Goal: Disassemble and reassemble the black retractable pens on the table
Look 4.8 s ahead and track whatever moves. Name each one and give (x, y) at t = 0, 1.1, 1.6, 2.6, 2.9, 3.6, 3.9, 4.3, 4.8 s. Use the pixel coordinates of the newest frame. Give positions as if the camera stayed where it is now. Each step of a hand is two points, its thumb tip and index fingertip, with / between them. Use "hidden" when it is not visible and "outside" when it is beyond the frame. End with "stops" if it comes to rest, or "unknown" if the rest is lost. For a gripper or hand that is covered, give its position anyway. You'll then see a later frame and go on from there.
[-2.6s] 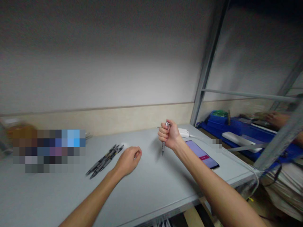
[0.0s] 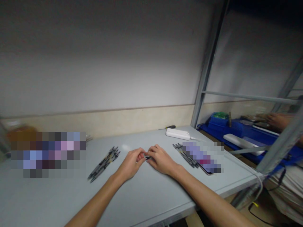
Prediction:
black retractable pen: (146, 158) (146, 149) (150, 156) (145, 158) (150, 153) (149, 151) (147, 149) (147, 147) (147, 146)
left hand: (144, 157)/(146, 156) (141, 151)/(141, 152) (145, 157)/(147, 156) (143, 159)/(143, 161) (149, 156)/(150, 153) (143, 152)/(145, 152) (139, 147)/(138, 154) (136, 145)/(135, 153) (134, 141)/(131, 156)
right hand: (149, 160)/(144, 154) (152, 153)/(149, 148) (149, 158)/(151, 163) (149, 157)/(149, 158) (153, 155)/(154, 156) (152, 153)/(155, 154) (152, 150)/(151, 150) (153, 147)/(154, 148) (156, 146)/(155, 142)

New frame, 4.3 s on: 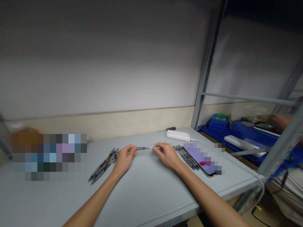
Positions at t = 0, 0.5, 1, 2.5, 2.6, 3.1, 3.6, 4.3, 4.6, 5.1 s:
left hand: (137, 146)/(136, 155) (135, 143)/(132, 158) (137, 146)/(137, 150) (137, 145)/(135, 155) (138, 146)/(136, 155) (138, 147)/(136, 147) (138, 148)/(137, 148) (138, 147)/(136, 148) (138, 148)/(136, 149) (139, 149)/(136, 151)
right hand: (154, 148)/(154, 149) (156, 147)/(156, 143) (158, 145)/(158, 141) (156, 146)/(157, 143) (156, 147)/(156, 144) (157, 143)/(156, 142) (157, 142)/(160, 157) (155, 147)/(154, 143) (156, 143)/(159, 158) (154, 149)/(153, 150)

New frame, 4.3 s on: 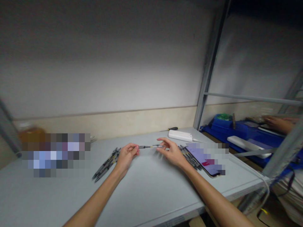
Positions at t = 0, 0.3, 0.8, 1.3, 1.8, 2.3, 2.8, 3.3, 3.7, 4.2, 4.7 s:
black retractable pen: (150, 147) (150, 149) (151, 149) (152, 149) (152, 148) (154, 150) (156, 149) (167, 145) (167, 142) (167, 143) (173, 149)
left hand: (140, 147)/(139, 148) (140, 148)/(139, 149) (141, 149)/(138, 151) (141, 150)/(142, 152) (147, 154)/(148, 153) (148, 153)/(148, 160) (155, 157)/(155, 156) (134, 152)/(134, 150) (128, 155)/(129, 152) (124, 157)/(128, 153) (123, 157)/(129, 154)
right hand: (157, 148)/(156, 143) (159, 144)/(161, 158) (157, 150)/(156, 150) (160, 146)/(162, 153) (162, 139)/(164, 147) (159, 143)/(161, 151) (160, 137)/(156, 139) (170, 127)/(172, 134) (172, 124)/(172, 132) (171, 125)/(173, 133) (165, 136)/(164, 139)

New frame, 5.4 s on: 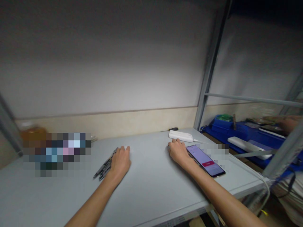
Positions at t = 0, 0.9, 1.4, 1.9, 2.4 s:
black retractable pen: hidden hidden (137, 163) (147, 152) (153, 157)
left hand: (123, 156)/(128, 151) (125, 155)/(129, 151) (146, 158)/(148, 157) (143, 154)/(143, 155) (151, 159)/(151, 161)
right hand: (172, 148)/(170, 148) (176, 149)/(170, 149) (148, 162)/(147, 155) (154, 150)/(156, 155) (153, 158)/(157, 159)

